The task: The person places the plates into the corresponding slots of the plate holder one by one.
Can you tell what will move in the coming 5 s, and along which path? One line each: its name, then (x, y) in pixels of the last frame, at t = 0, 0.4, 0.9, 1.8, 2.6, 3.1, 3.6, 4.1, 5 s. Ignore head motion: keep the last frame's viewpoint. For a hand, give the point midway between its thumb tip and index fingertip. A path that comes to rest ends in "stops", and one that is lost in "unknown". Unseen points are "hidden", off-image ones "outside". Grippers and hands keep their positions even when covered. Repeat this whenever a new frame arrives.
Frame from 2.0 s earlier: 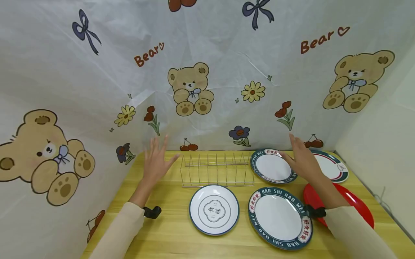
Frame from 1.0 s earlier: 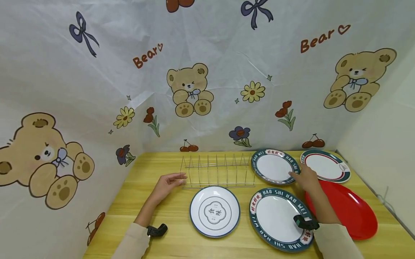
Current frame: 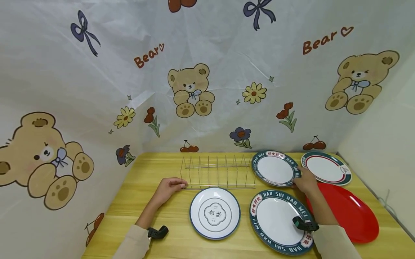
small white plate with green lettered rim: (276, 168) (275, 167) (275, 166) (279, 158) (280, 151) (267, 153) (240, 157) (219, 154) (198, 156)
right hand: (300, 175) (298, 172) (295, 169) (299, 151) (303, 145) (293, 146) (262, 147) (234, 143) (204, 144)

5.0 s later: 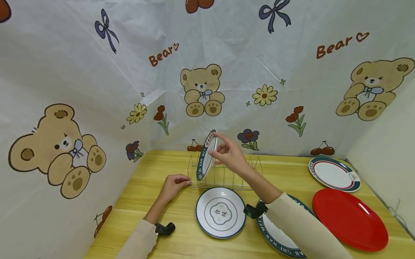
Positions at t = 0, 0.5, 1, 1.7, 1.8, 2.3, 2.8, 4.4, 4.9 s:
right hand: (214, 143) (208, 143) (206, 140) (202, 146) (202, 146) (210, 149) (244, 153) (377, 192) unknown

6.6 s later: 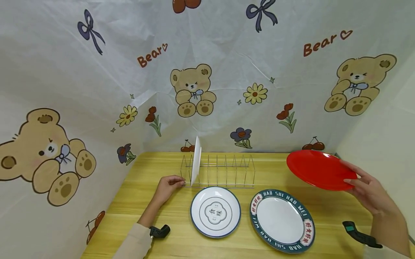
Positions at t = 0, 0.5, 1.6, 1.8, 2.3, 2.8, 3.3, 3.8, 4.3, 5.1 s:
red plate: (322, 170) (304, 163) (283, 159) (275, 160) (252, 156) (232, 152) (220, 151) (212, 152) (206, 153) (205, 155)
right hand: (348, 171) (331, 162) (311, 152) (302, 153) (275, 144) (248, 139) (232, 138) (218, 138) (209, 139) (206, 140)

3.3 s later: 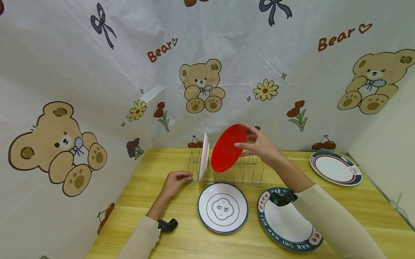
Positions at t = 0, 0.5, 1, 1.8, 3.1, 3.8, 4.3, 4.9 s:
red plate: (229, 148) (220, 149) (214, 150) (213, 151) (212, 156) stops
right hand: (241, 135) (227, 135) (218, 135) (215, 136) (214, 142) (243, 158) (272, 166) (289, 177)

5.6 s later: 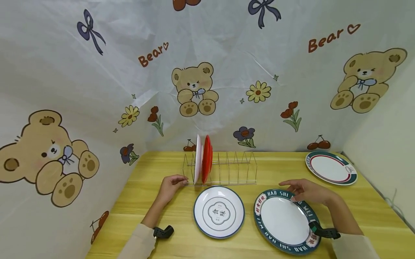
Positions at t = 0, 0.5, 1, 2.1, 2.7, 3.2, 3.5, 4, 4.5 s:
large white plate with green lettered rim: (287, 221) (286, 221) (280, 213) (280, 199) (271, 178) (267, 162) (259, 157) (244, 155) (233, 152)
right hand: (288, 193) (291, 194) (290, 188) (299, 177) (297, 161) (295, 150) (286, 145) (265, 141) (251, 137)

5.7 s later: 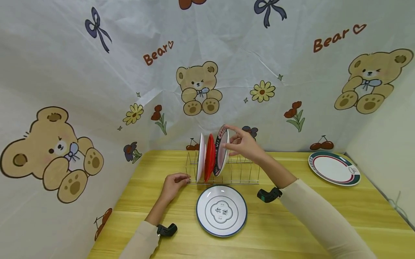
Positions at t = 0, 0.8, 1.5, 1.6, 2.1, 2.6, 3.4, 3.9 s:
large white plate with green lettered rim: (221, 150) (219, 159) stops
right hand: (226, 136) (221, 143) (235, 157) (238, 162) (243, 184) (239, 193) (240, 200) (241, 197)

